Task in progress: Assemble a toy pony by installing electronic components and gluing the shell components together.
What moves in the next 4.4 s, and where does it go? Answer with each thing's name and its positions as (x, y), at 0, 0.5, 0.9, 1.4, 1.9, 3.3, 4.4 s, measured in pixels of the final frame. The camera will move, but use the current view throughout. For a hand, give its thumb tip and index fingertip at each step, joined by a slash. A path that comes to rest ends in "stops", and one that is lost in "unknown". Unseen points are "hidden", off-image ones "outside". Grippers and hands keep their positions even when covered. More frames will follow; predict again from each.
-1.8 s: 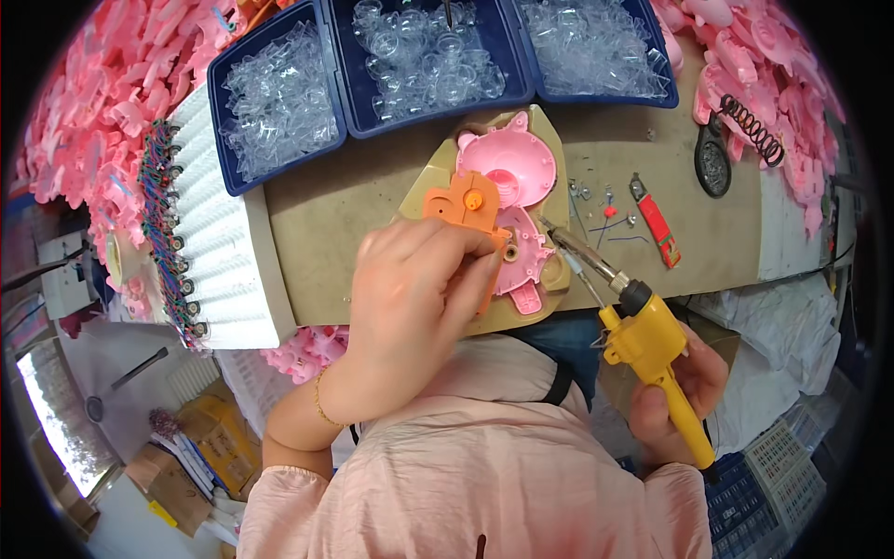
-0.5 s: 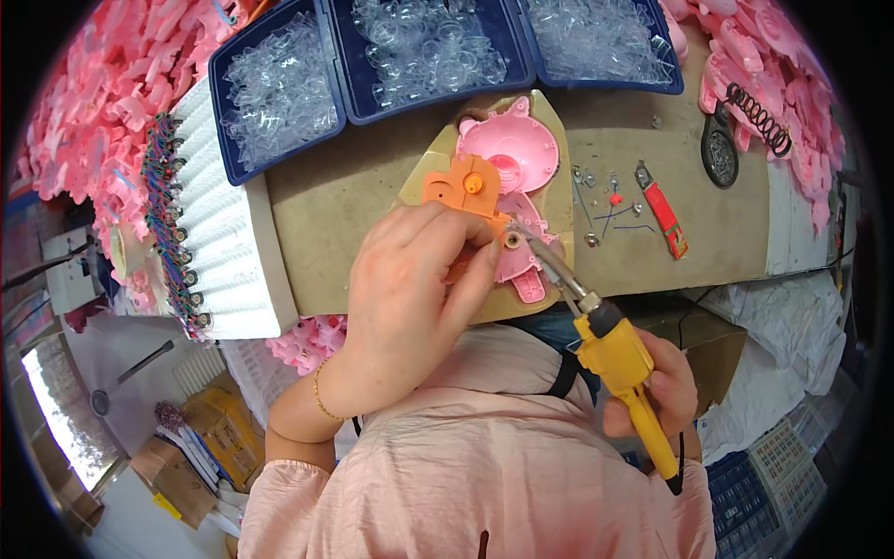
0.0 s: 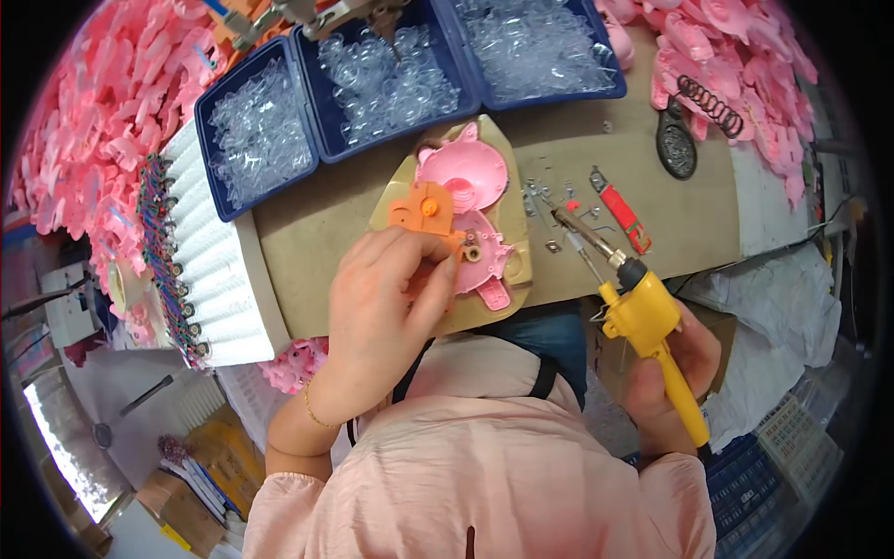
yellow soldering iron: (643, 314) (776, 190) (741, 169) stops
orange plastic gearbox: (423, 218) (409, 262) (409, 262) (353, 210) (396, 284) (400, 314) (439, 281)
wire harness with speaker and circuit board: hidden hidden (343, 311) (288, 249) (358, 220) (362, 225) (376, 201)
left hand: (445, 271)/(436, 265) (342, 251)/(340, 240) (355, 311)/(354, 290) (282, 253)/(282, 234) (369, 299)/(358, 276) (379, 337)/(382, 291) (379, 235)/(371, 223)
right hand: (635, 385)/(687, 320) (777, 213)/(793, 184) (589, 228)/(579, 209) (433, 162)/(437, 141) (404, 296)/(383, 272) (383, 281)/(373, 264) (482, 276)/(484, 255)

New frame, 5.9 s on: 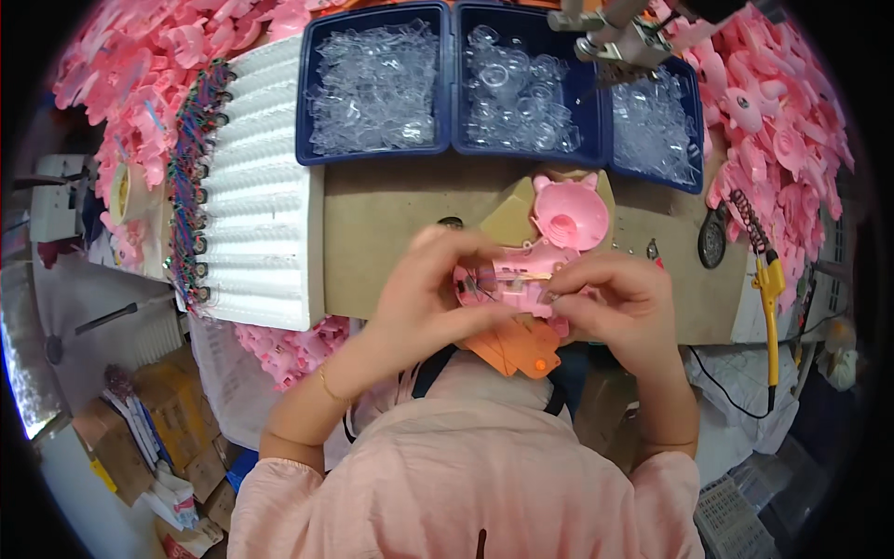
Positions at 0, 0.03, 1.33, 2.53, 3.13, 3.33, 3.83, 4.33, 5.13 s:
orange plastic gearbox: (514, 345) (514, 345) (514, 345) (514, 345) (521, 296) (516, 296) (518, 288) (541, 283) (533, 282)
wire harness with speaker and circuit board: (482, 273) (488, 277) (496, 254) hidden (492, 229) (472, 226) (472, 226) (472, 226) (520, 233)
left hand: (491, 293)/(487, 270) (501, 289)/(498, 267) (492, 248)/(501, 220) (517, 244)/(521, 227) (479, 196)/(498, 192) (437, 266)/(439, 234) (452, 327)/(471, 293) (510, 312)/(532, 269) (509, 262)/(506, 250)
right hand: (549, 308)/(544, 294) (559, 307)/(556, 291) (534, 278)/(533, 268) (531, 279)/(527, 267) (551, 329)/(545, 265) (555, 317)/(536, 263) (551, 326)/(549, 257) (569, 295)/(581, 258) (584, 237)/(569, 193)

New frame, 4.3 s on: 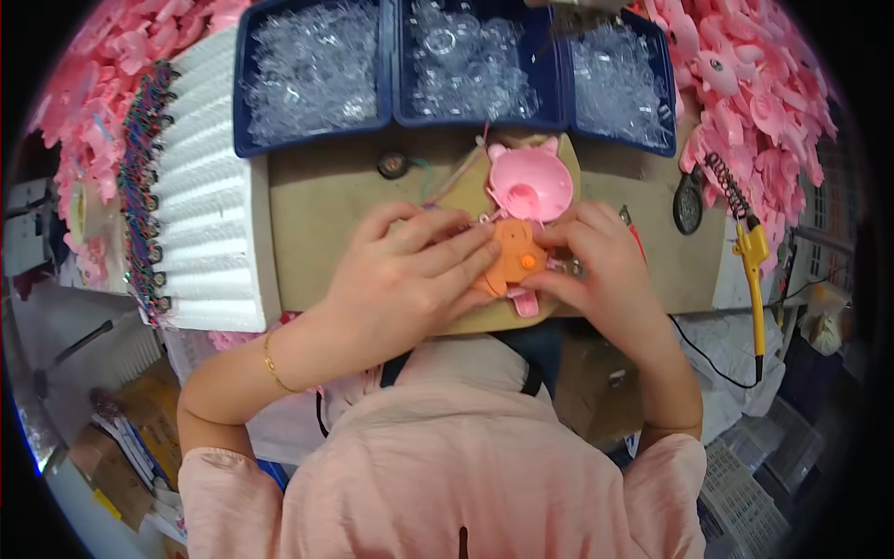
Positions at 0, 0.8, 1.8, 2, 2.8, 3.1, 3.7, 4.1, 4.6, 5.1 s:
wire harness with speaker and circuit board: (427, 196) (478, 208) (484, 212) (490, 210) (481, 220) (479, 223) (492, 251) stops
left hand: (475, 293)/(495, 246) (470, 240)/(465, 227) (467, 221)/(464, 216) (470, 219)/(466, 214) (467, 229)/(467, 219) (462, 229)/(463, 218) (458, 297)/(477, 260) (463, 292)/(483, 252) (484, 302)/(497, 265) (485, 292)/(491, 264)
right hand: (538, 270)/(548, 230) (550, 209)/(531, 162) (550, 231)/(544, 203) (555, 231)/(541, 199) (532, 206)/(533, 193) (532, 206)/(533, 193) (538, 310)/(529, 286) (569, 281)/(557, 252) (564, 274)/(568, 235) (562, 284)/(570, 267)

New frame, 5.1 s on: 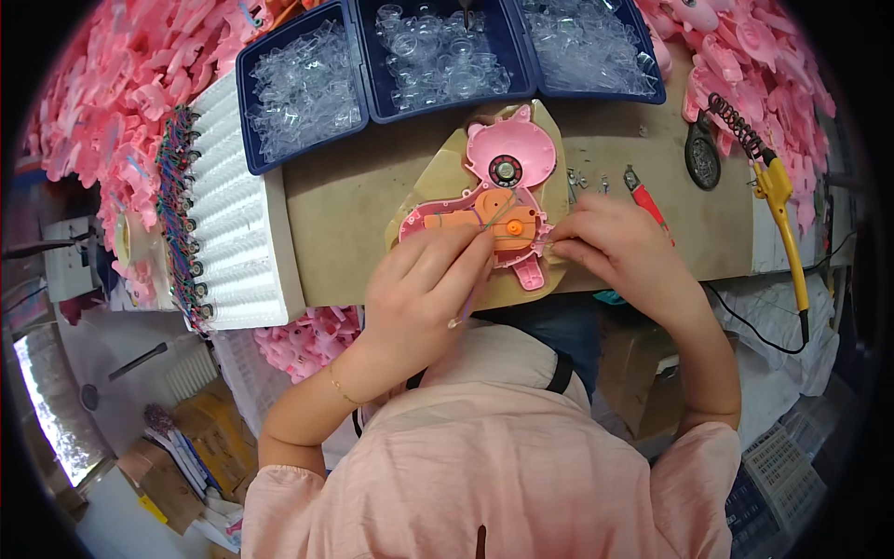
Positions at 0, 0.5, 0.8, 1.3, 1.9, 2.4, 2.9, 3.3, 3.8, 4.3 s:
wire harness with speaker and circuit board: (493, 225) (479, 228) (470, 237) (469, 234) (471, 234) (481, 238) (473, 228) stops
pink pony shell half with blue lever: hidden hidden hidden hidden hidden hidden hidden hidden (162, 33) (137, 201)
left hand: (484, 270)/(483, 239) (457, 273)/(475, 242) (471, 295)/(507, 267) (470, 302)/(502, 268) (479, 300)/(499, 265) (486, 309)/(512, 270) (481, 307)/(512, 268) (192, 87)/(172, 74) (171, 44)/(163, 40) (107, 279)/(113, 247)
right hand: (566, 253)/(571, 234) (569, 267)/(578, 262) (552, 313)/(564, 307) (559, 237)/(554, 218) (558, 231)/(553, 214) (568, 252)/(565, 238) (546, 63)/(537, 41) (500, 65)/(476, 42) (482, 56)/(467, 39) (598, 152)/(591, 119)

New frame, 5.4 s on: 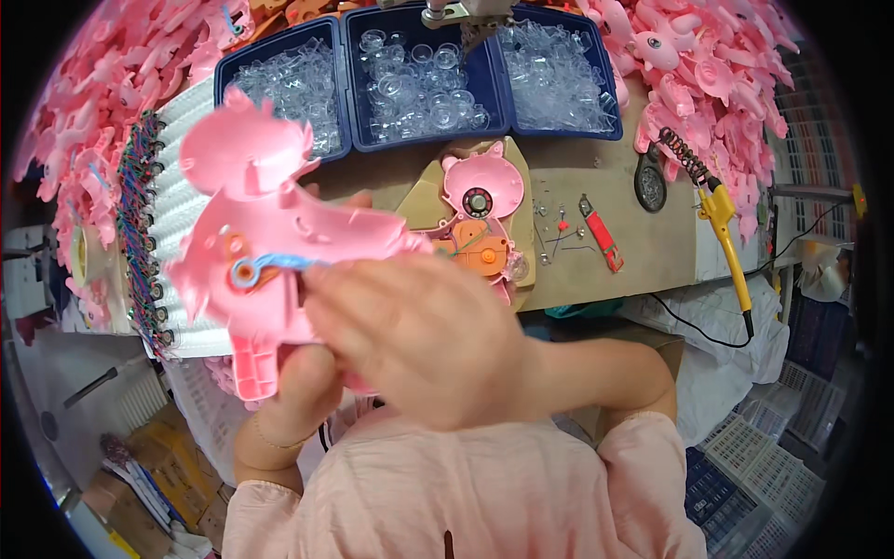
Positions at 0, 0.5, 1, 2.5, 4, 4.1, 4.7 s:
pink pony shell half with blue lever: (272, 252) (317, 239) (312, 237) (369, 250) (311, 237) (310, 236) (302, 240)
left hand: (331, 341)/(326, 228) (315, 263)/(328, 230) (319, 263)/(327, 229) (366, 280)/(374, 256) (304, 265)/(310, 240) (304, 265)/(311, 238) (286, 263)/(308, 237)
right hand: (356, 356)/(344, 313) (520, 280)/(521, 254) (518, 268)/(514, 258) (527, 283)/(531, 250) (557, 255)/(546, 257) (556, 258)/(543, 257) (527, 292)/(535, 256)

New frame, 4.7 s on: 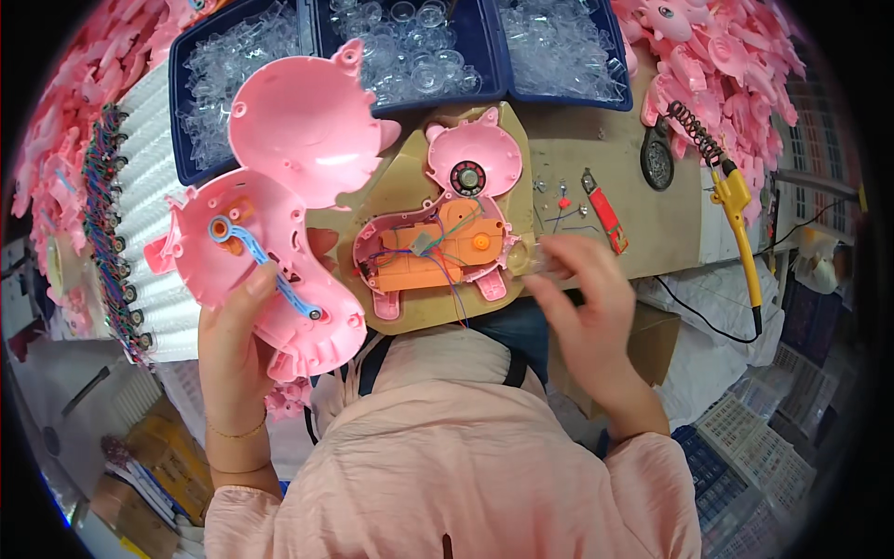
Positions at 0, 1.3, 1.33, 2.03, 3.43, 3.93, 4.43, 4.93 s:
pink pony shell half with blue lever: (271, 231) (345, 205) (354, 206) (394, 220) (481, 258) (484, 219) (473, 204) (458, 206)
left hand: (252, 263)/(280, 224) (328, 248)/(326, 205) (349, 251)/(338, 204) (406, 278)/(388, 243) (401, 272)/(416, 211) (419, 278)/(425, 250) (429, 323)/(472, 269) (412, 311)/(451, 264)
right hand: (532, 282)/(542, 243) (460, 322)/(456, 310) (461, 321)/(459, 308) (424, 272)/(422, 253) (536, 222)/(481, 153) (480, 263)/(438, 206) (465, 234)/(446, 205) (446, 230)/(464, 222)

